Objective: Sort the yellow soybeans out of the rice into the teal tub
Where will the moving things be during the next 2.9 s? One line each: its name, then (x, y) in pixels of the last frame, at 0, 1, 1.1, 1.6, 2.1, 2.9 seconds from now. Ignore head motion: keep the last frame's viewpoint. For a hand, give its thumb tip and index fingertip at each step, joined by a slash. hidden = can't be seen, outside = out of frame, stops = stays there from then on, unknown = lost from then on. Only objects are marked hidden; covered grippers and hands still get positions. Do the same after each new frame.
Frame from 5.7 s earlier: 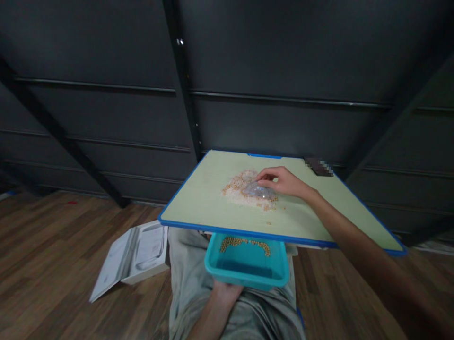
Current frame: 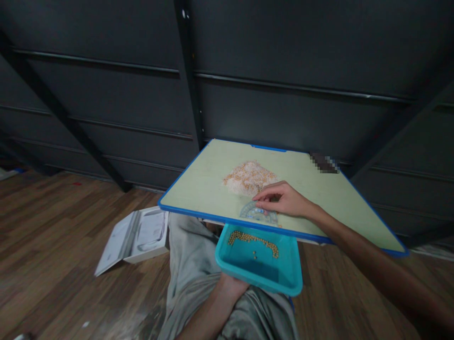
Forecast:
clear plastic protractor: (258, 212) (262, 190) (262, 190) (261, 190) (261, 197) (260, 197)
right hand: (257, 207)/(253, 204) (264, 183)/(260, 182) (264, 183)/(260, 182) (263, 185)/(258, 184) (262, 190)/(255, 189) (261, 190)/(256, 190)

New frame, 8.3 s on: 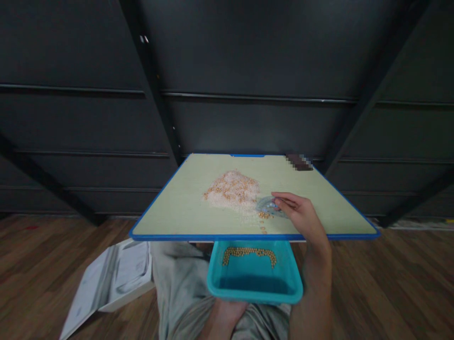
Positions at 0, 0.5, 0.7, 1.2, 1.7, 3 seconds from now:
clear plastic protractor: (270, 206) (270, 207) (270, 206) (270, 208) (268, 211) (265, 215)
left hand: (237, 263)/(240, 250) (239, 259)/(244, 246) (239, 257)/(242, 247) (233, 253)/(240, 250) unknown
right hand: (274, 200)/(272, 195) (274, 200)/(271, 195) (274, 202)/(271, 196) (274, 203)/(270, 197) (272, 206)/(267, 201) (270, 211)/(265, 203)

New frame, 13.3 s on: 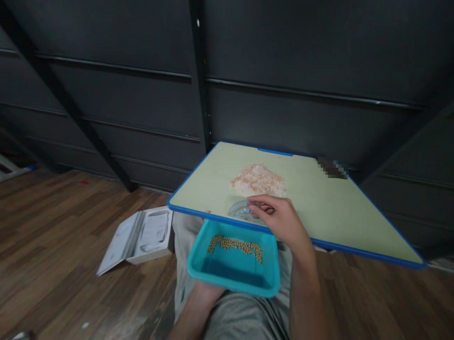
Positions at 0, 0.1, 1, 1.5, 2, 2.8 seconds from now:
teal plastic tub: (234, 257) (229, 255) (243, 257) (251, 259) stops
clear plastic protractor: (243, 211) (237, 209) (262, 215) (265, 200) (271, 190) (271, 190)
right hand: (250, 208)/(245, 203) (243, 206)/(238, 201) (268, 211)/(264, 208) (270, 196)/(265, 192) (282, 189)/(277, 185) (282, 190)/(275, 187)

